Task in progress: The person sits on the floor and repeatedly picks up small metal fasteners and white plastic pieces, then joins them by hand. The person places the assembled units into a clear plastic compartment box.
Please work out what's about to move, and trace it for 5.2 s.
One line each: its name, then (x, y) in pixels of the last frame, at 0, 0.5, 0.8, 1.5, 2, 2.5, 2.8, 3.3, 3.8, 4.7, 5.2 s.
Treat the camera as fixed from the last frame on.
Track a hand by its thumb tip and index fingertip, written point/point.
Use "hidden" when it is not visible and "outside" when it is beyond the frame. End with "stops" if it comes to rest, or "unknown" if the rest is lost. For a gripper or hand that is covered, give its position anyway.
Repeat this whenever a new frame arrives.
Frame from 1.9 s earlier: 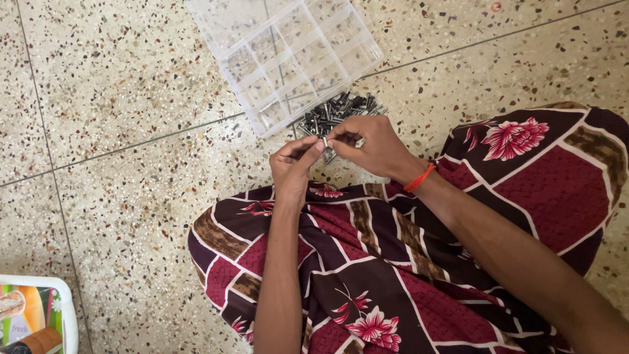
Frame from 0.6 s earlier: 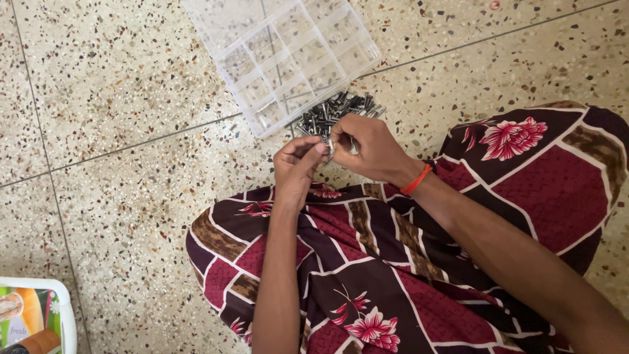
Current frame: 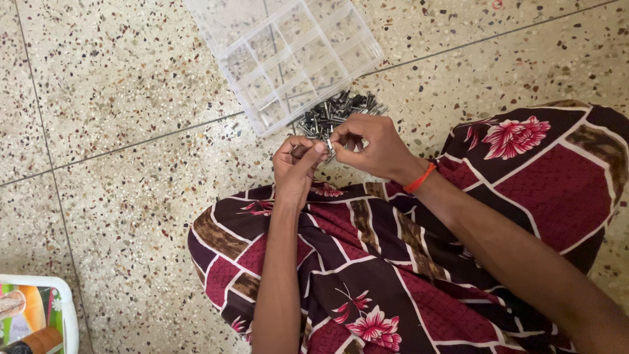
left hand: (318, 146)/(310, 144) (323, 148)/(316, 144) (315, 145)/(308, 141) (319, 149)/(312, 146) (323, 149)/(323, 143) (315, 148)/(317, 140) (318, 150)/(319, 141) (321, 148)/(322, 142) (319, 144)/(316, 136) (324, 147)/(325, 140) (321, 142)/(324, 137)
right hand: (335, 147)/(337, 141) (336, 149)/(339, 142) (334, 146)/(333, 138) (334, 148)/(335, 140) (331, 149)/(334, 141) (328, 146)/(329, 140) (331, 147)/(332, 140) (330, 149)/(333, 140) (329, 141)/(331, 133) (337, 144)/(335, 138) (328, 151)/(322, 135)

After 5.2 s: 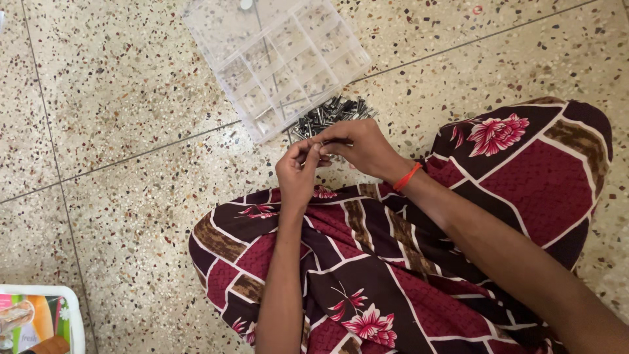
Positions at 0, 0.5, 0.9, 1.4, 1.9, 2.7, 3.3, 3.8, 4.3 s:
left hand: (316, 145)/(319, 140) (316, 142)/(317, 137) (311, 144)/(319, 151) (308, 142)/(319, 162) (314, 142)/(321, 147) (323, 151)/(318, 145) (320, 155)/(321, 151) (327, 165)/(325, 151) (319, 149)/(320, 143)
right hand: (323, 153)/(316, 138) (322, 146)/(320, 135) (322, 152)/(316, 143) (323, 153)/(318, 143) (324, 147)/(320, 136) (323, 151)/(321, 140) (326, 158)/(323, 148) (326, 168)/(323, 157) (325, 154)/(324, 139)

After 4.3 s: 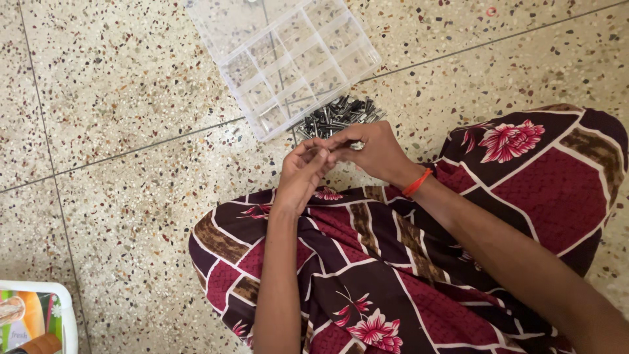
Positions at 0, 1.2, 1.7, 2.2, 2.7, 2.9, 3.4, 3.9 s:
small round white plastic piece: hidden (328, 145) (325, 144) (276, 127) hidden hidden hidden hidden
left hand: (324, 152)/(325, 146) (324, 148)/(317, 136) (321, 148)/(324, 146) (275, 129)/(275, 133) (275, 120)/(273, 126) (276, 118)/(274, 125) (277, 116)/(275, 121) (272, 115)/(272, 122)

